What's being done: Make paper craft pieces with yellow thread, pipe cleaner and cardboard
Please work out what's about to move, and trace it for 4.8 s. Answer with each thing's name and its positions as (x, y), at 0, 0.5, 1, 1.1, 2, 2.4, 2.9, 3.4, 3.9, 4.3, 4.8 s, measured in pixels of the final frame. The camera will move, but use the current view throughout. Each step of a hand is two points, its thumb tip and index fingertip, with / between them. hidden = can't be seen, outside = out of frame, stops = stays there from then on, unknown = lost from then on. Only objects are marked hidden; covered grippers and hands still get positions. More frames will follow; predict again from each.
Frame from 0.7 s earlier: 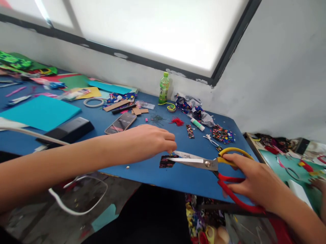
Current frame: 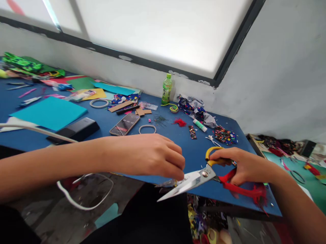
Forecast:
scissors with red and yellow handles: (211, 175) (214, 180) (211, 181) (209, 180) (201, 147) (200, 136) (208, 144) (214, 175) (212, 194) (209, 190) (218, 169)
wide black floral fabric-covered card: (167, 184) hidden hidden hidden (176, 151) (180, 132) (173, 153) (182, 206) (181, 197) (181, 191) (181, 185)
yellow thread tassel: hidden hidden hidden hidden hidden (168, 122) (172, 136) (179, 162) (197, 227) (203, 210) (189, 183)
left hand: (177, 173)/(181, 187) (179, 186)/(180, 208) (184, 190)/(178, 218) (184, 190)/(178, 220) (172, 136)/(170, 145) (179, 119)/(176, 122) (175, 134)/(176, 144) (177, 175)/(182, 202) (198, 220)/(194, 242) (208, 199)/(210, 228) (175, 163)/(171, 178)
right hand: (229, 178)/(208, 162) (228, 192)/(208, 168) (222, 194)/(205, 175) (223, 195)/(204, 174) (216, 163)/(219, 149) (208, 140)/(206, 136) (217, 157)/(213, 137) (230, 182)/(207, 163) (220, 198)/(194, 176) (217, 195)/(188, 174) (227, 177)/(213, 162)

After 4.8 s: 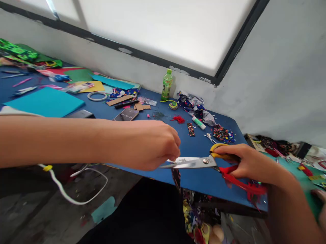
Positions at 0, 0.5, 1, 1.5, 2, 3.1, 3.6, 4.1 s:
scissors with red and yellow handles: (214, 163) (219, 161) (221, 161) (212, 156) (205, 157) hidden (182, 137) (191, 137)
wide black floral fabric-covered card: (176, 178) (177, 172) (179, 167) (177, 160) (175, 166) (178, 132) (172, 122) (174, 129)
yellow thread tassel: (184, 176) (175, 158) (169, 146) (176, 148) hidden (159, 147) (158, 134) (162, 135)
left hand: (172, 156)/(167, 171) (176, 149)/(177, 160) (171, 141)/(185, 147) (173, 148)/(180, 148) (168, 154)/(166, 157) (165, 134)/(162, 141) (161, 127)/(163, 128) (166, 128)/(164, 134)
right hand: (223, 173)/(209, 158) (228, 171)/(217, 153) (231, 171)/(220, 153) (221, 163)/(211, 151) (215, 163)/(205, 151) unknown

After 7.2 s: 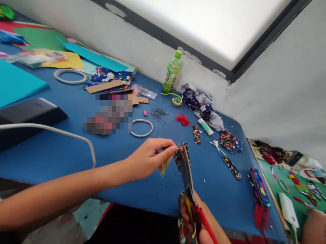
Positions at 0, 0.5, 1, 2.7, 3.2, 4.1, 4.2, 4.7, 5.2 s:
scissors with red and yellow handles: hidden (189, 193) (189, 192) hidden hidden (198, 153) stops
wide black floral fabric-covered card: (182, 158) (186, 155) (184, 152) (198, 160) (186, 155) (192, 166) (190, 170) (188, 173) (185, 175)
yellow thread tassel: (166, 163) (167, 166) (170, 161) (172, 155) (174, 144) (181, 157) (180, 162) (180, 169) (171, 168)
left hand: (177, 147)/(171, 160) (175, 153)/(174, 162) (176, 151)/(172, 162) (176, 157)/(179, 158) (177, 146)/(176, 147) (180, 156)/(179, 162) (179, 160)/(179, 165) (179, 168)/(181, 174) (176, 169)/(175, 176)

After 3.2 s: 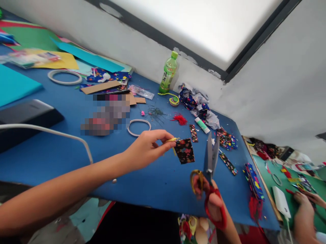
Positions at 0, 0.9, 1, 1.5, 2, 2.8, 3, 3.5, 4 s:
wide black floral fabric-covered card: (184, 151) (188, 164) (187, 168) (184, 174) (182, 176) (180, 167) (180, 167) (181, 165) (179, 164)
yellow thread tassel: (172, 142) (179, 154) (178, 158) (179, 165) (170, 165) (175, 158) (175, 156) (175, 157) (165, 169)
left hand: (175, 143)/(175, 145) (178, 153)/(177, 158) (178, 156)/(177, 162) (178, 164)/(180, 169) (175, 165)/(174, 172) (175, 159)/(175, 162) (176, 158)/(176, 161) (176, 158)/(175, 160) (168, 169)/(166, 174)

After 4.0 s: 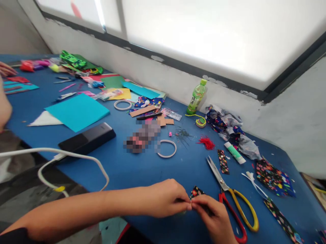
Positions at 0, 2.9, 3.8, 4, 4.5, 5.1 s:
yellow thread tassel: (187, 206) (207, 199) (214, 196) (210, 197) (207, 196) (210, 198)
left hand: (191, 208)/(188, 213) outside (212, 198)/(213, 195) (211, 197)/(211, 197) (207, 196)/(207, 198) (211, 193)/(208, 195)
right hand: (193, 204)/(191, 204) (221, 200)/(221, 193) (216, 199)/(219, 194) (214, 199)/(215, 193) (211, 197)/(213, 190) (217, 197)/(227, 202)

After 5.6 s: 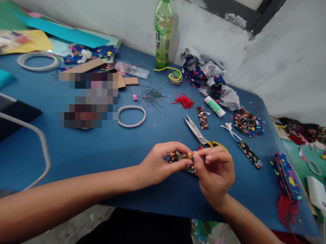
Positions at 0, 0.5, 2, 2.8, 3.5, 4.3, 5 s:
yellow thread tassel: (189, 156) (190, 155) (188, 153) (181, 149) (171, 140) (182, 149) (187, 148)
left hand: (190, 162)/(191, 156) (188, 157)/(192, 159) (185, 155)/(185, 160) (178, 150)/(174, 155) (170, 140)/(167, 147) (181, 147)/(183, 157) (184, 151)/(189, 154)
right hand: (196, 156)/(205, 160) (197, 156)/(206, 160) (201, 147)/(212, 145) (206, 145)/(218, 145) (245, 133)/(260, 136) (202, 145)/(200, 143) (196, 153)/(189, 152)

